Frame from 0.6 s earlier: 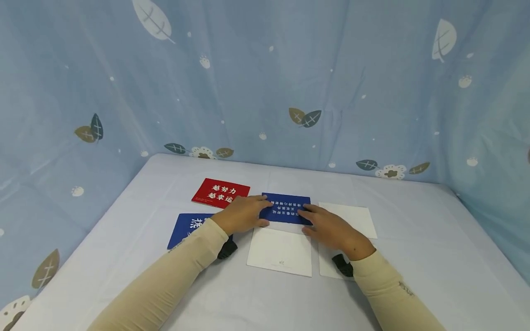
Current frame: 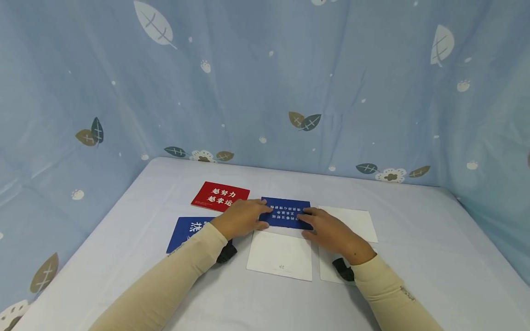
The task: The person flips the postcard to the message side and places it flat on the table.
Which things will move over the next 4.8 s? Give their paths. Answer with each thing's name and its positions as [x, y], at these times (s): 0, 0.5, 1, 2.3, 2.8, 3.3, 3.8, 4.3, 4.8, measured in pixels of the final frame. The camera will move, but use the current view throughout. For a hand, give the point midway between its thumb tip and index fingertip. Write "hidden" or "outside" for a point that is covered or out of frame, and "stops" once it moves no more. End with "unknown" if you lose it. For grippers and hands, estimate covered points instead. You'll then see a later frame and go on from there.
left hand: [269, 222] [269, 220] [266, 218] [270, 202] [269, 198] stops
right hand: [299, 227] [299, 224] [299, 222] [304, 212] [305, 208] [305, 205] [305, 203] stops

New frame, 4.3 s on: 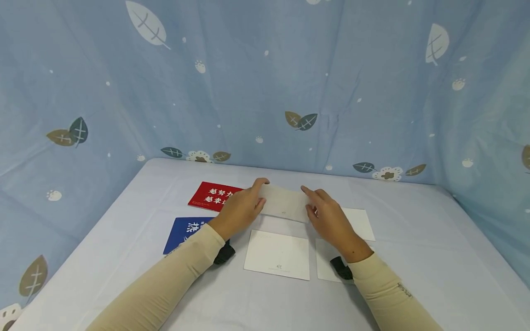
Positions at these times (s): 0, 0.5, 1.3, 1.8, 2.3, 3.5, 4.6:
blue postcard with small white text: [284, 203] [285, 205] [285, 208] [284, 209] [284, 210] [284, 214] [284, 215]
left hand: [266, 194] [266, 194] [267, 207] [267, 210] [267, 212] [266, 217] [267, 217]
right hand: [303, 199] [302, 200] [300, 211] [299, 216] [299, 220] [295, 228] [293, 228]

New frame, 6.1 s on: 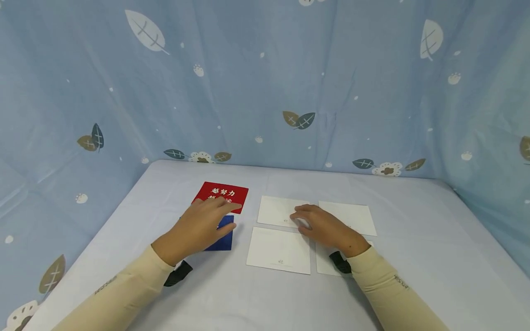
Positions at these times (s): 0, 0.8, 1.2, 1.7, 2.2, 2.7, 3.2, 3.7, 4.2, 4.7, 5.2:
blue postcard with large white characters: [202, 233] [202, 233] [203, 233] [206, 235] [207, 236] [206, 237] [209, 238] [210, 233] [212, 231] [214, 229] [216, 227]
left hand: [234, 220] [199, 243] [198, 244] [203, 245] [204, 246] [204, 247] [204, 249] [205, 247] [206, 241] [205, 240] [197, 235]

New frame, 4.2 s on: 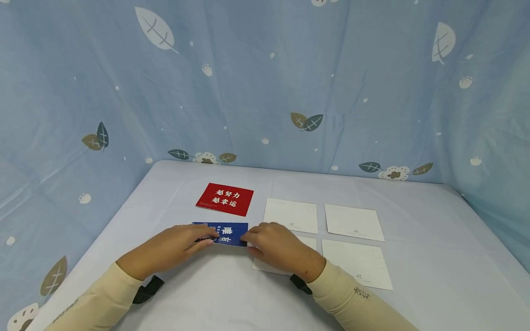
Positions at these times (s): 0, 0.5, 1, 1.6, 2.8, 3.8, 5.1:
blue postcard with large white characters: [218, 234] [220, 232] [221, 230] [222, 225] [218, 228] [216, 238] [216, 246]
left hand: [212, 244] [211, 243] [203, 238] [203, 227] [202, 220] [208, 226] [209, 240]
right hand: [242, 249] [244, 242] [244, 237] [244, 231] [240, 226] [239, 231] [241, 252]

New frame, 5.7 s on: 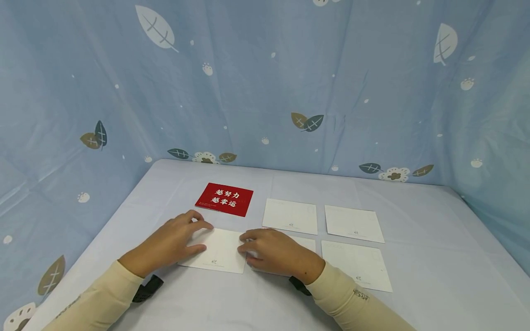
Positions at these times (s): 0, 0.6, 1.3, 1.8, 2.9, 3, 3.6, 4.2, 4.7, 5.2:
left hand: [205, 242] [203, 247] [205, 236] [213, 215] [217, 206] [217, 206] [218, 212] stops
right hand: [241, 257] [241, 257] [241, 257] [240, 258] [241, 258] [241, 257] [240, 256] [242, 226] stops

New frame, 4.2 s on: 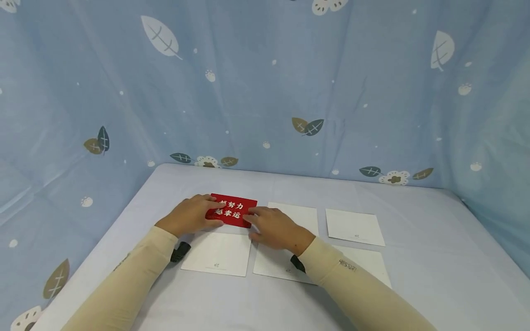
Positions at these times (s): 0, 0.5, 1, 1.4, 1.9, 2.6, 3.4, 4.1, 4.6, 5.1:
left hand: [219, 217] [218, 217] [218, 217] [218, 215] [208, 214] [208, 208] [213, 199] [213, 195] stops
right hand: [244, 229] [245, 227] [245, 227] [246, 224] [249, 221] [252, 217] [253, 209] [253, 207] [252, 206] [250, 203]

